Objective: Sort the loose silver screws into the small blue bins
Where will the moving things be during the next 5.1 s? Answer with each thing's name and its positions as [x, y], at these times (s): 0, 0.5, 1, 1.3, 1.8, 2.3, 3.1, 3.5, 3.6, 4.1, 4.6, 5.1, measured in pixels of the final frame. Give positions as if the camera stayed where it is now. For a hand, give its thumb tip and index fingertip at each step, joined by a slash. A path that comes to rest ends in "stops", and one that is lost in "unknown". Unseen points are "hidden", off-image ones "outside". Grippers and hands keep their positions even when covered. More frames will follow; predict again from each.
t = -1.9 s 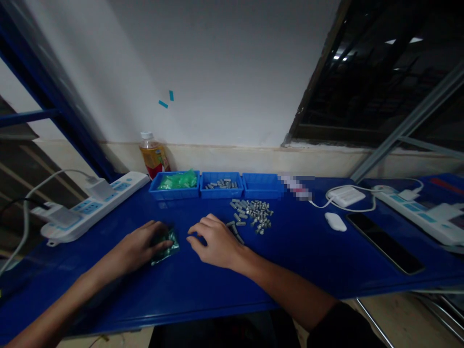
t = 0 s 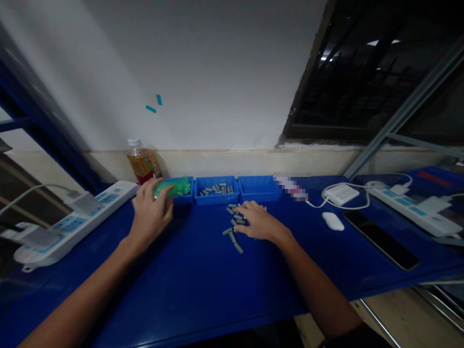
pile of silver screws: [238, 221] [253, 215] [239, 219] [235, 225] [230, 235] [230, 239] stops
long silver screw: hidden hidden hidden hidden hidden hidden [218, 217] [231, 184] [230, 182] hidden hidden hidden
left hand: [176, 200]/[178, 189] [246, 218]/[244, 211] [234, 222]/[235, 212] [223, 221]/[229, 216] [215, 220]/[222, 217] [212, 217]/[215, 209] [215, 216]/[219, 219] [218, 210]/[224, 211] [218, 212]/[221, 213] [217, 208]/[218, 206] [214, 210]/[217, 210] [200, 227]/[214, 224]
right hand: [234, 227]/[232, 212] [253, 221]/[253, 204] [235, 227]/[236, 206] [233, 227]/[234, 208] [227, 218]/[226, 214] [219, 226]/[216, 217] [221, 219]/[219, 218] [233, 185]/[232, 185] [233, 184]/[230, 183] [224, 211]/[220, 206] [231, 203]/[233, 205] [252, 186]/[254, 192]

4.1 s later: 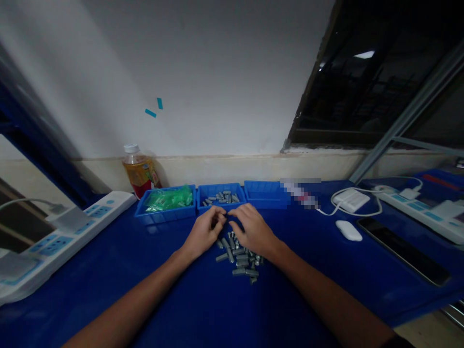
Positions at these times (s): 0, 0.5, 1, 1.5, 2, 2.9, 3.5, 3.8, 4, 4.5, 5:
long silver screw: hidden hidden hidden [217, 231] [230, 237] hidden hidden hidden hidden hidden hidden
left hand: [225, 220]/[226, 217] [222, 222]/[225, 222] [207, 242]/[222, 237] [216, 233]/[217, 227] [220, 236]/[225, 233] [214, 240]/[224, 234] [222, 242]/[228, 236] [225, 231]/[229, 228] [229, 232]/[231, 232] [228, 227]/[227, 228] [228, 231]/[229, 234]
right hand: [234, 223]/[229, 217] [241, 213]/[242, 215] [261, 193]/[262, 199] [258, 207]/[258, 206] [234, 233]/[235, 234] [232, 247]/[231, 241] [248, 226]/[245, 226] [245, 237]/[243, 234] [240, 243]/[241, 244] [238, 242]/[236, 243] [262, 206]/[261, 200]

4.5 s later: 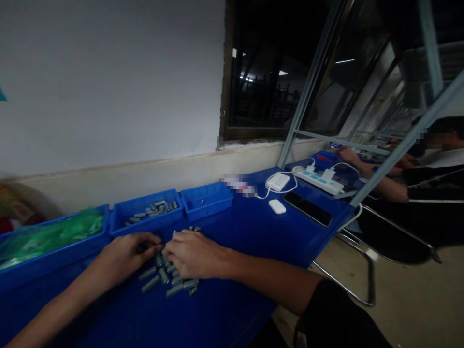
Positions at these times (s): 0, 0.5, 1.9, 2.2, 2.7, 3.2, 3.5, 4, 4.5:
left hand: [157, 246]/[159, 247] [156, 250]/[159, 253] [161, 246]/[165, 248] [154, 252]/[161, 253] [160, 239]/[161, 244] [166, 247]/[171, 242] [161, 248]/[166, 248] [151, 257]/[159, 256] [161, 239]/[165, 242]
right hand: [167, 259]/[166, 262] [194, 208]/[193, 203] [174, 238]/[174, 233] [168, 251]/[169, 245] [167, 245]/[167, 245] [206, 200]/[205, 196] [181, 225]/[179, 223] [173, 238]/[173, 237] [167, 241]/[167, 238]

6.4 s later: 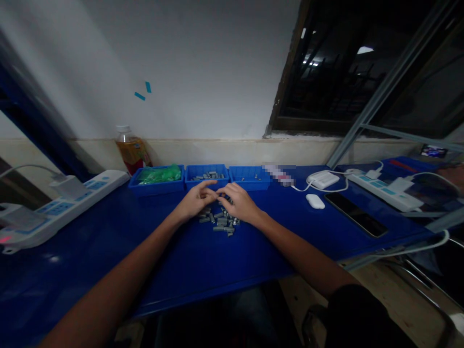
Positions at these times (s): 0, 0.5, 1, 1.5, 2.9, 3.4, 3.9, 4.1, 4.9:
short silver screw: hidden hidden [207, 201] [217, 197] hidden hidden hidden hidden hidden
left hand: [219, 197]/[219, 184] [211, 206]/[211, 201] [208, 201]/[207, 203] [215, 195]/[215, 198] [208, 179]/[204, 174] [204, 205]/[206, 206] [214, 199]/[214, 193] [215, 201]/[216, 198] [208, 205]/[209, 202]
right hand: [219, 198]/[215, 197] [239, 180]/[239, 182] [239, 181]/[239, 182] [218, 198]/[216, 197] [225, 193]/[222, 194] [220, 200]/[219, 205] [216, 205]/[214, 203] [217, 201]/[217, 204] [217, 201]/[219, 204]

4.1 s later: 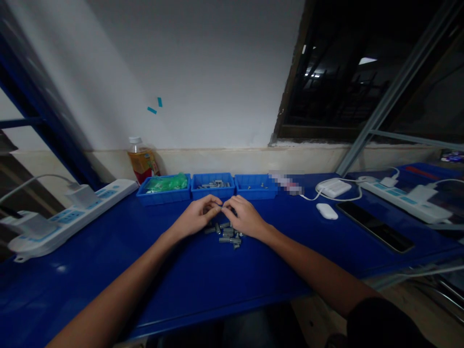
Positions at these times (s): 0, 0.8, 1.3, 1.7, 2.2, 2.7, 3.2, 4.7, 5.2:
long silver screw: hidden [210, 230] [210, 230] [210, 230] [211, 228] [216, 210] hidden hidden hidden
left hand: [221, 209]/[222, 206] [214, 213]/[215, 210] [209, 220]/[210, 221] [207, 181]/[209, 172] [211, 229]/[211, 228] [215, 212]/[214, 212] [207, 180]/[208, 174] [218, 212]/[220, 214] [215, 212]/[215, 212]
right hand: [223, 209]/[223, 212] [223, 209]/[225, 212] [221, 214]/[223, 215] [222, 212]/[223, 214] [221, 215]/[222, 215] [228, 206]/[228, 204] [236, 204]/[235, 203] [227, 213]/[222, 208] [260, 176]/[257, 174]

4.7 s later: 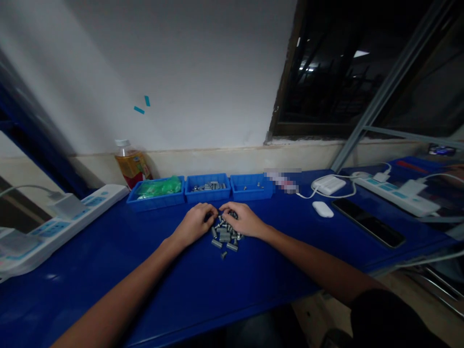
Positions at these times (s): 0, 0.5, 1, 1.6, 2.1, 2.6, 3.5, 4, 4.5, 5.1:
left hand: [215, 215]/[217, 217] [212, 215]/[211, 215] [213, 211]/[216, 211] [217, 212]/[221, 208] [217, 215]/[220, 215] [215, 223]/[216, 223] [218, 221]/[218, 222] [216, 220]/[219, 221] [222, 212]/[220, 206] [210, 223]/[215, 222]
right hand: [224, 216]/[218, 212] [257, 178]/[253, 175] [229, 211]/[226, 208] [235, 194]/[233, 191] [224, 217]/[221, 210] [225, 215]/[225, 214] [235, 200]/[236, 195] [225, 218]/[223, 215] [226, 214]/[226, 216] [253, 186]/[253, 189]

